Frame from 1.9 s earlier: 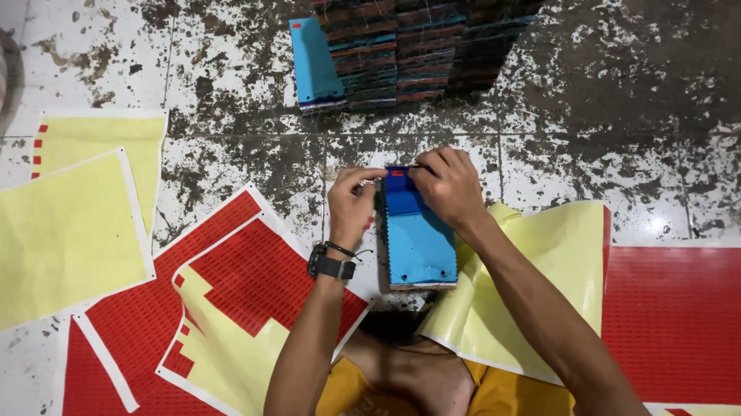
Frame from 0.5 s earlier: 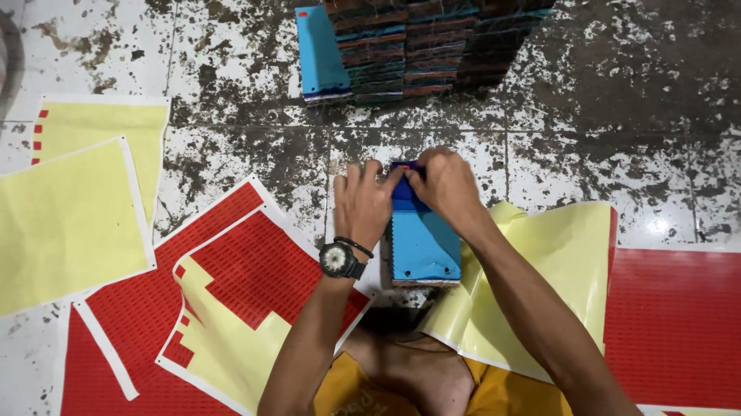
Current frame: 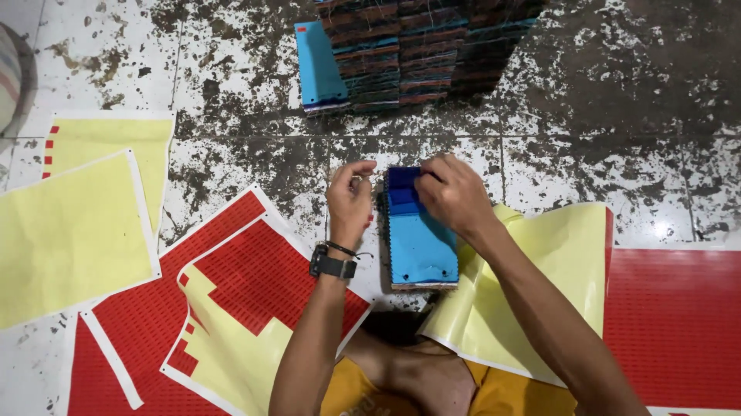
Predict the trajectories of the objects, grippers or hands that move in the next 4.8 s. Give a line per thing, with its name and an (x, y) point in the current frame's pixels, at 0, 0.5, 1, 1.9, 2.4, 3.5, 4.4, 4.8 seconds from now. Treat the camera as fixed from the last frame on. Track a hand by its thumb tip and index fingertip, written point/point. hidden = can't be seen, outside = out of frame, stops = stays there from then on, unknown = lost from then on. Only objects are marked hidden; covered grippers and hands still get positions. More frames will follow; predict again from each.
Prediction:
small red sticker: (370, 218) (393, 209) (398, 177) hidden hidden hidden hidden hidden
small red sticker: hidden hidden hidden hidden (389, 208) (387, 205) (396, 184) (394, 180)
left hand: (365, 183)/(376, 166) (381, 161)/(390, 159) (366, 187)/(378, 184) (370, 172)/(378, 156) (366, 159)/(373, 149) (358, 158)/(362, 149) (368, 183)/(377, 180) (384, 197)/(392, 184)
right hand: (420, 179)/(425, 186) (404, 211)/(400, 209) (410, 178)/(411, 177) (414, 197)/(416, 193) (401, 213)/(397, 211) (399, 211)/(396, 211) (406, 187)/(408, 187) (402, 184)/(404, 182)

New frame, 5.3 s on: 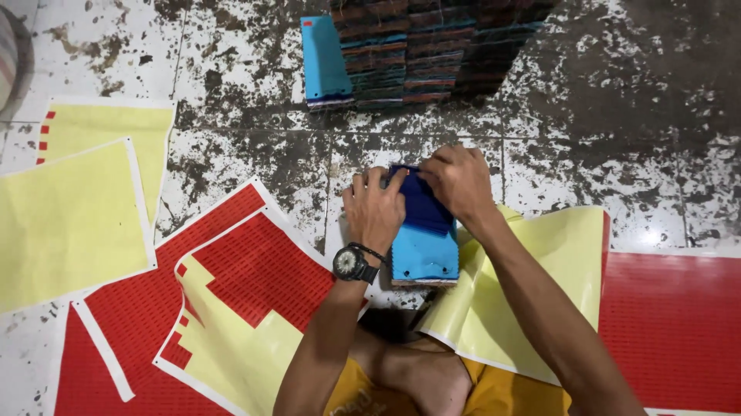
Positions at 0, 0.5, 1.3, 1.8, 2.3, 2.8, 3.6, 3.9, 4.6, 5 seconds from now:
fabric swatch book: (424, 225) (418, 220) (419, 220) (416, 215) (415, 221) (409, 219) (407, 213) (407, 218) (418, 209) (418, 209)
left hand: (392, 188)/(402, 170) (396, 178)/(405, 181) (388, 160)/(392, 188) (385, 161)/(403, 177) (386, 187)/(399, 179) (387, 195)/(406, 186) (410, 216)/(403, 196) (409, 221)/(407, 202) (585, 327)/(606, 316) (555, 337)/(588, 308)
right hand: (423, 172)/(427, 171) (426, 225)/(431, 218) (419, 193)/(416, 174) (428, 201)/(420, 188) (416, 274)/(409, 272) (401, 288)/(406, 275) (432, 246)/(432, 234) (430, 245)/(430, 231) (586, 346)/(586, 334) (570, 333)/(577, 334)

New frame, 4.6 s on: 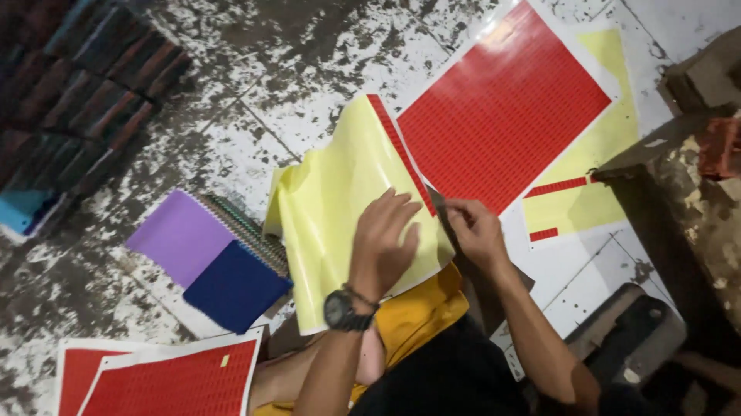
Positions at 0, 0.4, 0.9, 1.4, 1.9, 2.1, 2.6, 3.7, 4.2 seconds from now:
small red sticker: hidden hidden hidden (421, 209) (406, 200) (402, 200) (396, 190) (380, 184) (377, 184)
small red sticker: hidden hidden hidden hidden hidden (414, 213) (405, 194) (387, 192) hidden
left hand: (418, 221)/(420, 201) (417, 239)/(413, 199) (427, 226)/(425, 208) (423, 217)/(419, 211) (425, 219)/(404, 202) (424, 219)/(401, 201) (423, 219)/(392, 192) (415, 219)/(382, 194) (395, 214)/(377, 192)
right hand: (449, 217)/(445, 205) (429, 220)/(438, 211) (426, 219)/(434, 214) (422, 216)/(433, 208) (425, 214)/(433, 204) (424, 214)/(430, 206) (428, 212)/(433, 199) (417, 205)/(423, 196) (421, 199)/(429, 196)

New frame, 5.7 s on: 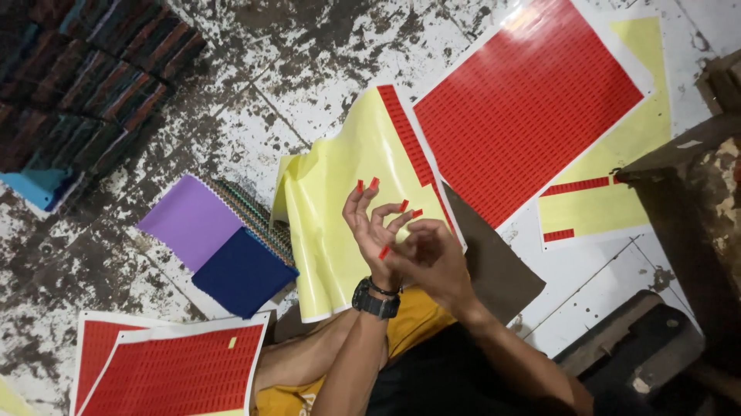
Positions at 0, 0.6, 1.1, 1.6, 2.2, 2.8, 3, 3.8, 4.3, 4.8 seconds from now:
small red sticker: (360, 186) (368, 189) (209, 190) (120, 233) (163, 233) (166, 221) (167, 222) (166, 209) hidden hidden
small red sticker: (374, 183) (378, 187) (218, 186) (172, 207) (125, 228) hidden hidden (141, 235) (139, 235) (164, 227)
small red sticker: (404, 206) (405, 210) (257, 193) (136, 243) hidden hidden hidden hidden hidden hidden
small red sticker: (417, 214) (417, 217) (273, 195) (153, 251) hidden hidden hidden hidden hidden hidden
small red sticker: (383, 252) (388, 257) (271, 248) (178, 282) (175, 269) hidden hidden hidden hidden hidden
small red sticker: hidden (393, 263) (279, 255) (187, 288) (182, 277) hidden hidden hidden hidden hidden
left hand: (360, 214)/(360, 189) (365, 217)/(367, 191) (218, 218)/(209, 192) (114, 263)/(124, 241) (118, 248)/(163, 234) (158, 254)/(159, 241) (171, 250)/(164, 234) (159, 252)/(125, 235) (151, 254)/(128, 238) (164, 246)/(144, 228)
right hand: (383, 262)/(406, 227) (426, 189)/(435, 182) (295, 276)/(302, 270) (197, 294)/(205, 250) (169, 231)/(167, 229) (172, 223)/(172, 224) (174, 223)/(174, 223) (184, 197)/(161, 194) (191, 205)/(202, 207) (185, 223)/(182, 221)

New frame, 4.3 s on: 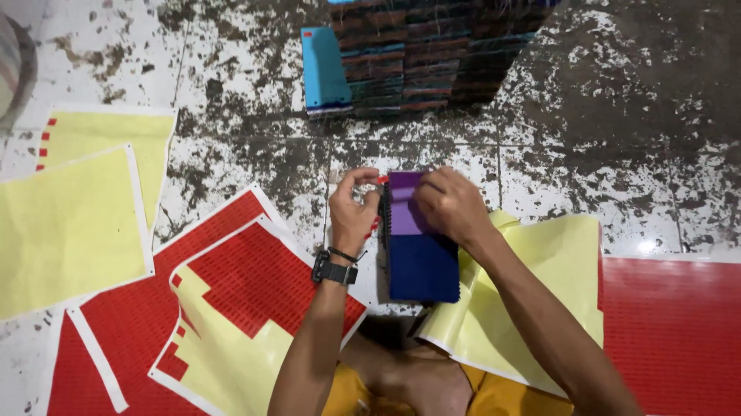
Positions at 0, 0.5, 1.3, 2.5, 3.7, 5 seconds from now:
small red sticker: (383, 179) (399, 188) (399, 184) hidden hidden hidden
left hand: (371, 196)/(379, 176) (384, 199)/(393, 179) (381, 192)/(391, 189) (368, 202)/(384, 188) (379, 188)/(389, 173) (380, 200)/(392, 193)
right hand: (419, 190)/(422, 196) (412, 198)/(408, 195) (416, 187)/(415, 171) (408, 190)/(406, 191) (416, 226)/(417, 214) (405, 195)/(405, 194)

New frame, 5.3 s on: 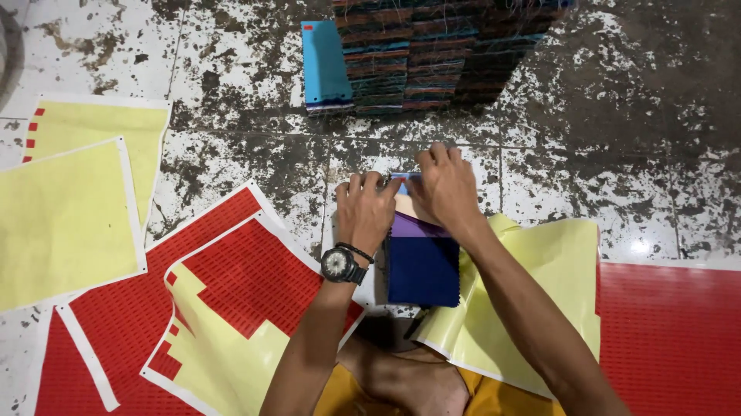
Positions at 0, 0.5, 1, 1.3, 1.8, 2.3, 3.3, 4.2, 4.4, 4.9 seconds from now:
small red sticker: hidden (378, 201) (395, 201) (396, 202) (403, 187) (401, 176) hidden hidden hidden hidden
small red sticker: hidden (375, 211) (395, 209) hidden hidden hidden (383, 210) (402, 185) (407, 180) (410, 179)
left hand: (386, 191)/(396, 183) (376, 169)/(385, 159) (386, 163)/(396, 163) (387, 164)/(396, 165) (358, 162)/(364, 153) (389, 190)/(392, 182) (379, 162)/(393, 159) (392, 189)/(401, 178) (396, 190)/(404, 179) (374, 173)/(381, 162)
right hand: (415, 180)/(420, 164) (421, 209)/(422, 201) (410, 208)/(407, 207) (408, 208)/(404, 206) (415, 194)/(411, 193) (411, 184)/(410, 183) (403, 218)/(399, 211) (409, 187)/(408, 184) (428, 180)/(430, 165) (431, 170)/(436, 183)

